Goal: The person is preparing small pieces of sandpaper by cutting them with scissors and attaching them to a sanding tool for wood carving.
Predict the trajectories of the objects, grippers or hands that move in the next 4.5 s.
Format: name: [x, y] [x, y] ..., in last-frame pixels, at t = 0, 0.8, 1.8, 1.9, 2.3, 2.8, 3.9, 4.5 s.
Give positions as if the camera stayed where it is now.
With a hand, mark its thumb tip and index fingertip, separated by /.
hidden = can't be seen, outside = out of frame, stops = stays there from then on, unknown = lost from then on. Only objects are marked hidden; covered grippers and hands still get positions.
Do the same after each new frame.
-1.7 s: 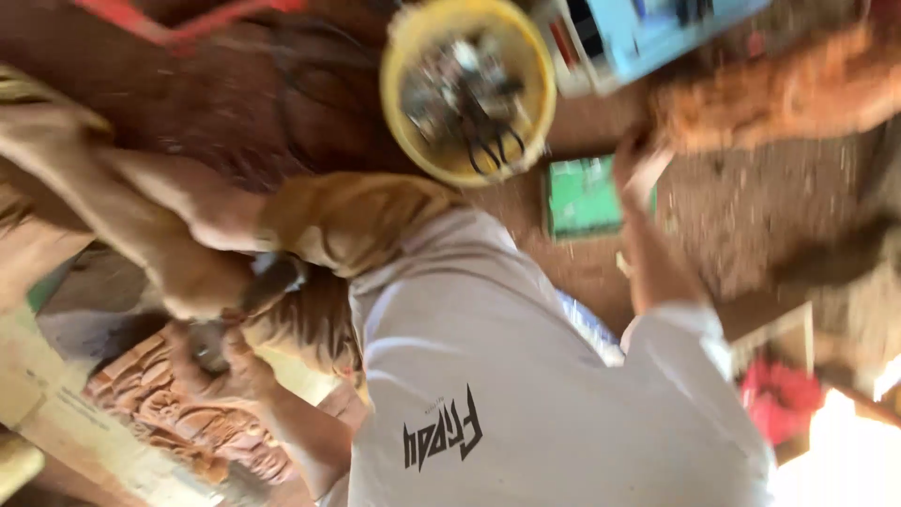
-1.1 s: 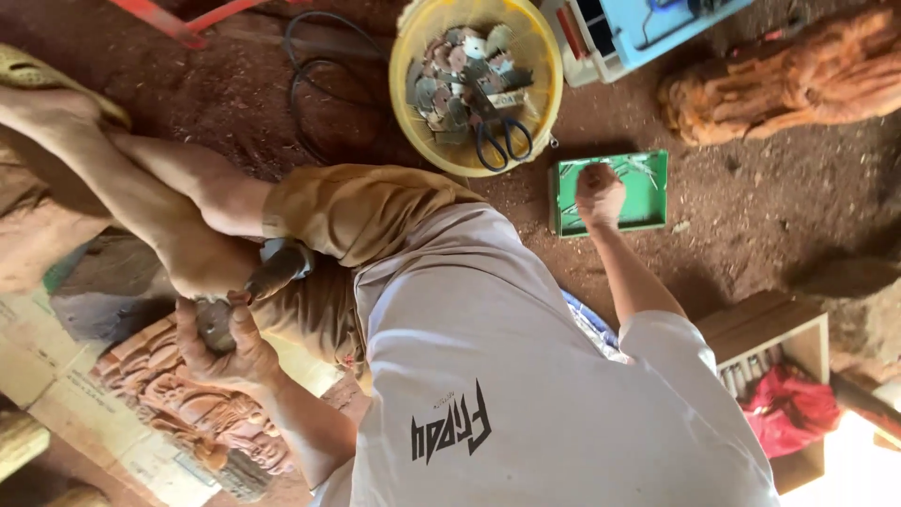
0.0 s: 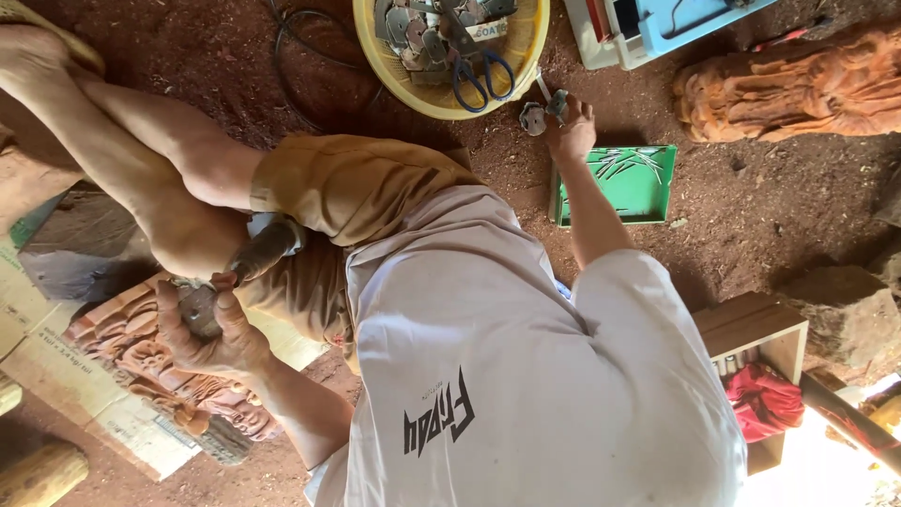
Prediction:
stack of round sandpaper discs: [201, 310] [203, 313] [238, 323] [239, 332] [235, 323] [231, 332] [224, 344] [233, 333]
small worn sandpaper piece: [558, 104] [570, 125] stops
left hand: [219, 296]/[166, 286] [224, 297]/[171, 289] [263, 307]/[210, 311] [264, 315]/[215, 320] [275, 310]/[194, 309] [277, 320]/[172, 334] [283, 334]/[201, 326] [283, 339]/[206, 323]
right hand: [550, 111]/[564, 92] [592, 106]/[589, 101] [527, 90]/[538, 88] [516, 107]/[536, 97] [465, 184]/[467, 174] [234, 322]/[216, 326] [215, 354]/[192, 350] [251, 345]/[214, 329]

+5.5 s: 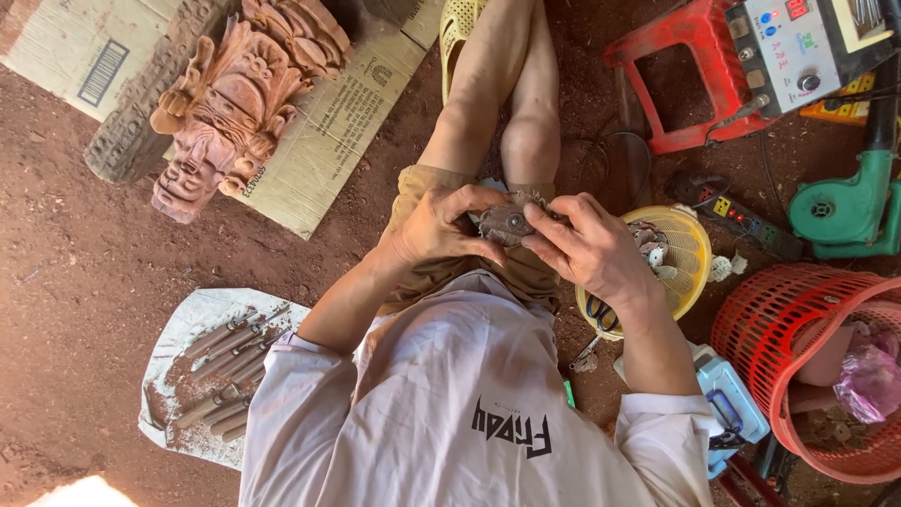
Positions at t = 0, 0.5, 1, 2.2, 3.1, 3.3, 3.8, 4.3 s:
stack of round sandpaper discs: [512, 221] [510, 225] [503, 214] [482, 208] [493, 211] [492, 209] stops
left hand: [504, 260]/[507, 198] [510, 232]/[523, 198] [503, 238]/[509, 181] [503, 233]/[503, 176] stops
right hand: [527, 241]/[519, 206] [533, 228]/[531, 216] [512, 215]/[511, 211] [497, 208]/[512, 202] [498, 213]/[524, 207] [502, 218]/[515, 208] [505, 213]/[516, 204] [509, 207]/[514, 200]

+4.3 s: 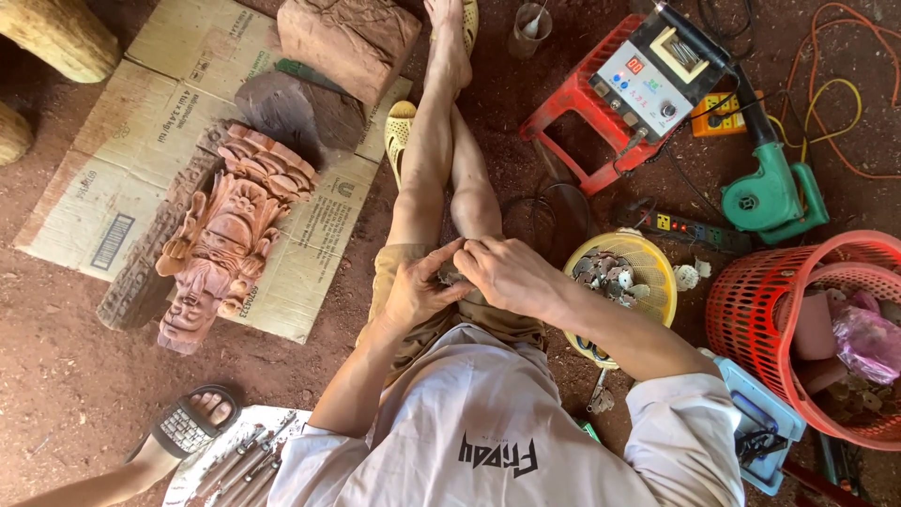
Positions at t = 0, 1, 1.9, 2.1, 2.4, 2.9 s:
stack of round sandpaper discs: [449, 270] [461, 268] [486, 262] [465, 253] [488, 257] [473, 272]
left hand: [470, 288]/[458, 243] [479, 284]/[462, 235] [500, 293]/[492, 242] [485, 281]/[476, 231] [511, 297]/[484, 216] [479, 310]/[470, 238]
right hand: [464, 268]/[468, 262] [478, 258]/[492, 255] [637, 363]/[643, 360] [636, 393]/[638, 393] [618, 395]/[623, 396] [610, 337]/[618, 347]

